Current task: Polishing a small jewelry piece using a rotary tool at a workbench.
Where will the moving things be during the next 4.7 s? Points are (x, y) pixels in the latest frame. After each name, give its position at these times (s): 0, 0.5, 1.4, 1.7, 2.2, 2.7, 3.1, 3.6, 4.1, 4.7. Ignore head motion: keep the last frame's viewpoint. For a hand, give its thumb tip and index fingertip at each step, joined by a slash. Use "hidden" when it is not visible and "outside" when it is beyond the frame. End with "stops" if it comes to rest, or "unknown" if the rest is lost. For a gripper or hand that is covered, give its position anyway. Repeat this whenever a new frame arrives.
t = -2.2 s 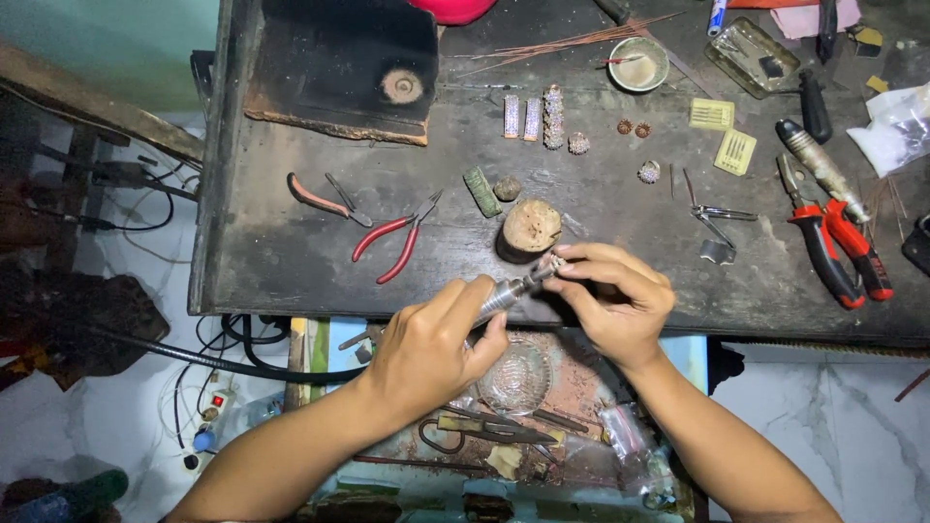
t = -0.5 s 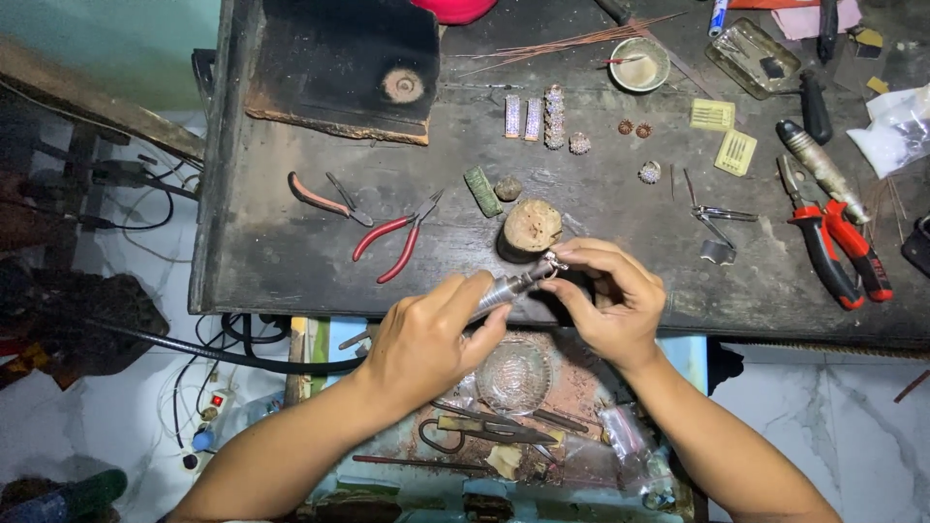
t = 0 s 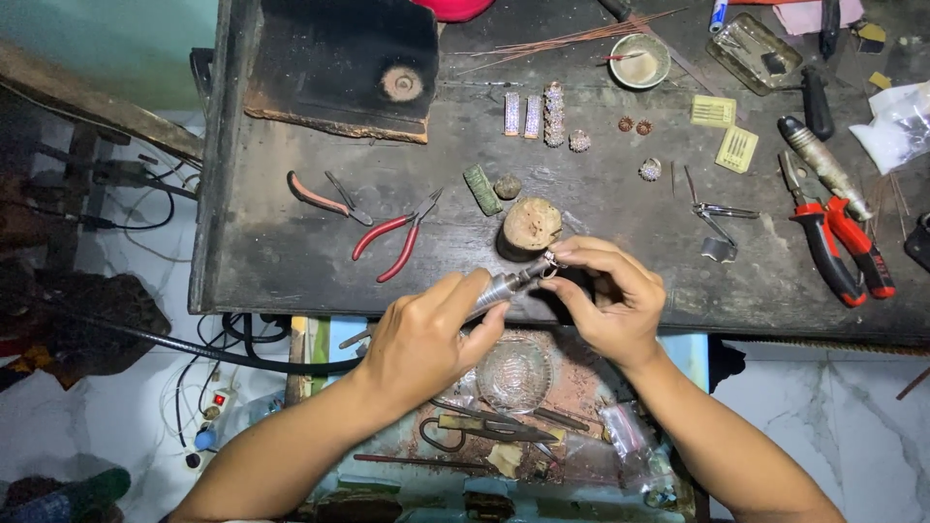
right hand: (542, 274)/(560, 259) (542, 275)/(560, 258) (540, 274)/(554, 258) (540, 274)/(553, 258) (539, 274)/(554, 257) (550, 272)/(572, 273) (549, 276)/(579, 269) (546, 276)/(569, 262) (543, 279)/(563, 273) (544, 277)/(566, 271)

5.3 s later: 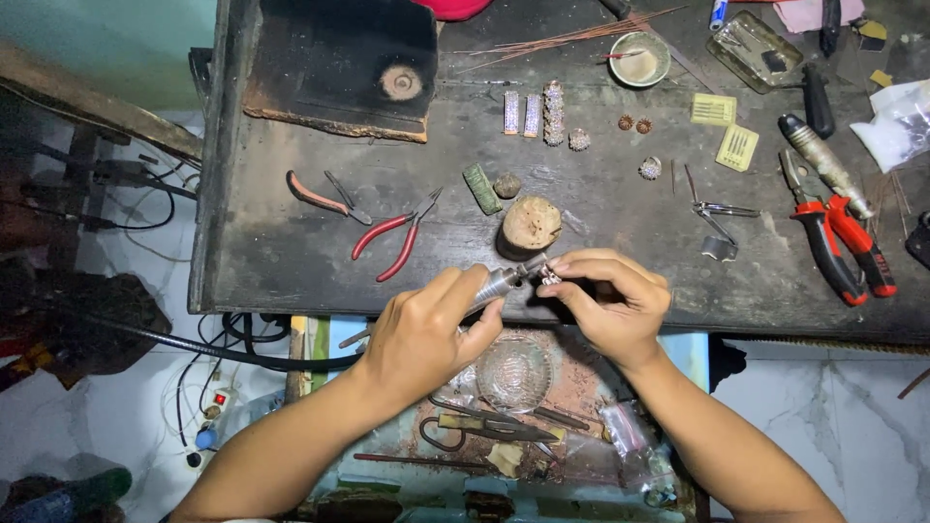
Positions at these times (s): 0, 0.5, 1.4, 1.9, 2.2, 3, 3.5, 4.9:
silver rotary tool handpiece: (497, 285) (480, 273) (474, 259) (479, 263) (479, 260) (487, 279) stops
small ornate metal ring: (549, 275) (553, 271) (562, 263) (564, 258) (560, 255) (553, 255) (544, 252) (541, 257)
left hand: (496, 303)/(489, 279) (486, 291)/(478, 270) (485, 276)/(474, 254) (487, 280)/(473, 258) (491, 278)/(478, 252) (477, 303)/(478, 271) (475, 304)/(475, 284) (475, 301)/(478, 283)
right hand: (541, 278)/(559, 273) (546, 278)/(563, 276) (573, 274)/(595, 231) (567, 273)/(591, 227) (560, 270)/(579, 244) (561, 264)/(574, 254) (547, 259)/(561, 255) (541, 254)/(551, 252)

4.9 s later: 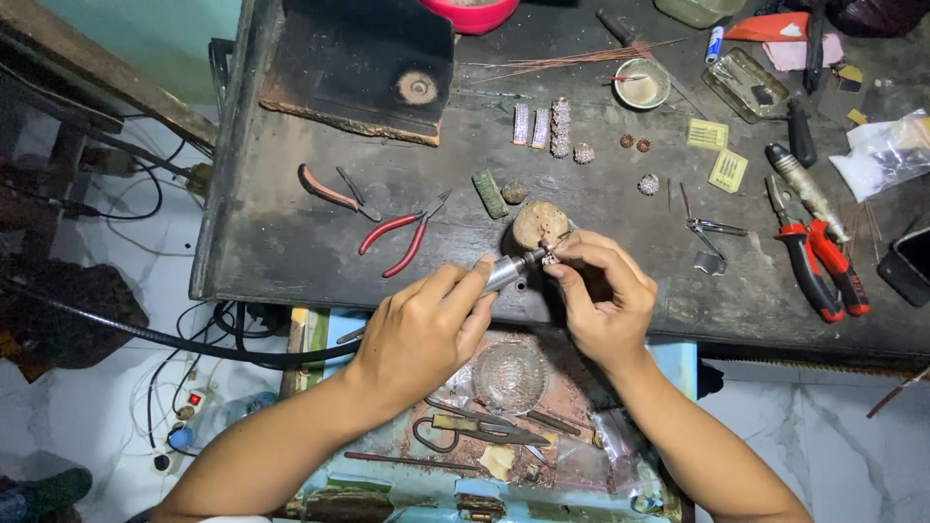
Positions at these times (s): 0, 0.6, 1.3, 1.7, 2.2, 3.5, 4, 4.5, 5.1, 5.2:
left hand: (484, 297)/(488, 279) (476, 298)/(477, 286) (486, 294)/(488, 269) (491, 302)/(493, 265) (491, 300)/(493, 260) (487, 299)/(491, 278) (488, 299)/(494, 282) (486, 297)/(490, 273) stops

